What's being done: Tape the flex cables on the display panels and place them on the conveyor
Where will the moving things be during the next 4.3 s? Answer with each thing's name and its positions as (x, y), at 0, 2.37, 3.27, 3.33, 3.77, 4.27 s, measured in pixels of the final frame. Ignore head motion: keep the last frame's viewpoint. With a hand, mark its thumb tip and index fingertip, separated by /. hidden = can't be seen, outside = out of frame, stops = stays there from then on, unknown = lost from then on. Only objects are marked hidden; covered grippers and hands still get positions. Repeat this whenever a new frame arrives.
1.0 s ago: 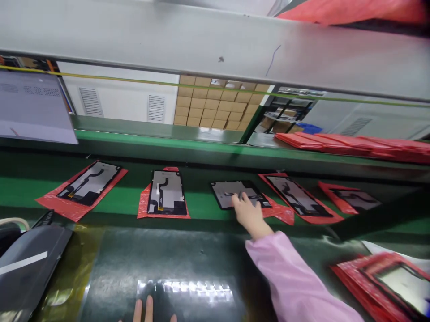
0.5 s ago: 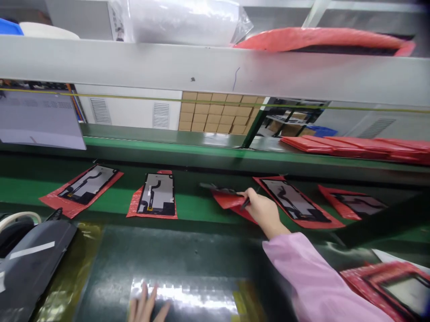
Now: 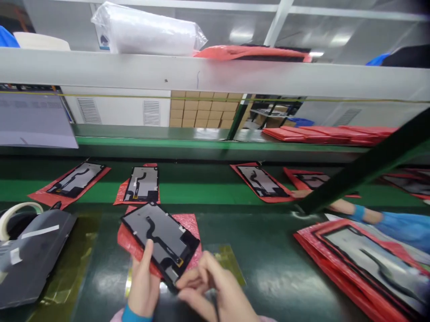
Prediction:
display panel with flex cable: (161, 240) (158, 276) stops
red bubble wrap bag: (161, 243) (156, 288) stops
black tweezers: hidden outside outside outside (163, 259) (160, 260)
white tape strip: hidden outside outside outside (145, 271) (145, 278)
left hand: (149, 241)/(142, 231) outside outside outside outside/(154, 308) outside/(155, 309)
right hand: (188, 280)/(202, 283) outside outside outside (142, 269)/(161, 265) (140, 261)/(154, 259)

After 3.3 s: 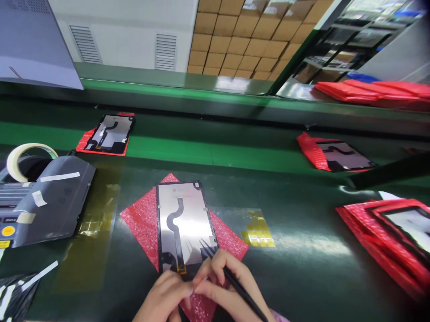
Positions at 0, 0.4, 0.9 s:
black tweezers: (232, 280) (196, 216) (187, 215)
white tape strip: (193, 288) (175, 225) (171, 229)
left hand: (174, 298)/(201, 290) (175, 265)/(181, 253) (178, 265)/(181, 253)
right hand: (199, 282)/(224, 283) (173, 224)/(191, 221) (166, 215)/(181, 214)

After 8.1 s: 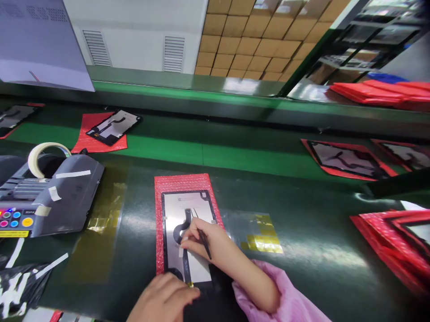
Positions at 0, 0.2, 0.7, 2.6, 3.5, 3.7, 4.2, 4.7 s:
display panel with flex cable: (345, 159) (345, 159) (345, 159) hidden (187, 233) stops
red bubble wrap bag: (345, 162) (345, 162) (345, 162) (260, 163) (230, 209) (206, 230) (203, 243) (203, 243)
black tweezers: (202, 236) (193, 226) (198, 210) outside (308, 244) (310, 244) hidden hidden
white tape strip: (181, 250) (179, 245) (176, 236) hidden hidden hidden hidden hidden
left hand: (180, 299)/(199, 296) (158, 269)/(181, 256) (158, 266)/(178, 251) (250, 238)/(273, 221) (171, 239)/(167, 227) (172, 233)/(160, 214) (161, 279)/(168, 261) (169, 292)/(179, 281)
right hand: (180, 242)/(201, 241) (177, 234)/(191, 232) (189, 208)/(198, 209) (414, 179)/outside (284, 226)/(284, 235) (287, 226)/(286, 237) unknown

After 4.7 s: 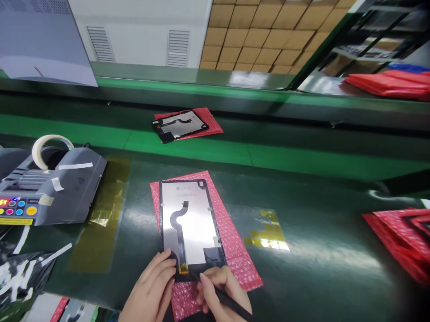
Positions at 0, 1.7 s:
left hand: (169, 283)/(179, 273) (141, 291)/(150, 276)

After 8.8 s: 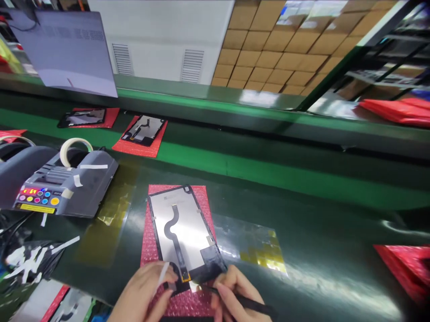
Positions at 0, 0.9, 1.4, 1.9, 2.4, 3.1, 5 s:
black tweezers: hidden (227, 295) (224, 294) (210, 264) (200, 234) (176, 218) hidden
white tape strip: (163, 273) (171, 280) (182, 290) (179, 287) (175, 276) (166, 243) hidden
left hand: (169, 289)/(178, 285) (177, 296)/(182, 283) (180, 294)/(188, 293) (188, 311)/(200, 294) (188, 303)/(195, 281) (162, 263)/(170, 252) (301, 309)/(320, 314)

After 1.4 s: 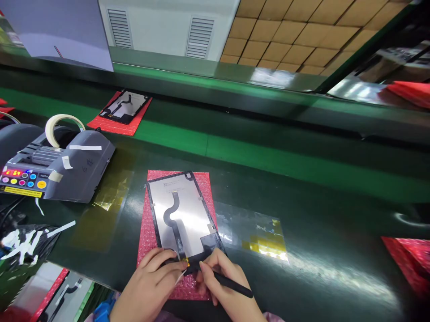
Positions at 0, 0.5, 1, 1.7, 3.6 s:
black tweezers: (223, 280) (212, 254) (202, 223) (176, 205) hidden
white tape strip: (180, 276) (177, 275) (173, 264) (164, 230) hidden
left hand: (178, 280)/(186, 278) (185, 297)/(199, 282) (186, 290)/(193, 268) (160, 250)/(169, 238) (305, 299)/(323, 303)
right hand: (200, 262)/(207, 277) (184, 272)/(205, 259) (169, 245)/(196, 231) (156, 221)/(176, 210) outside

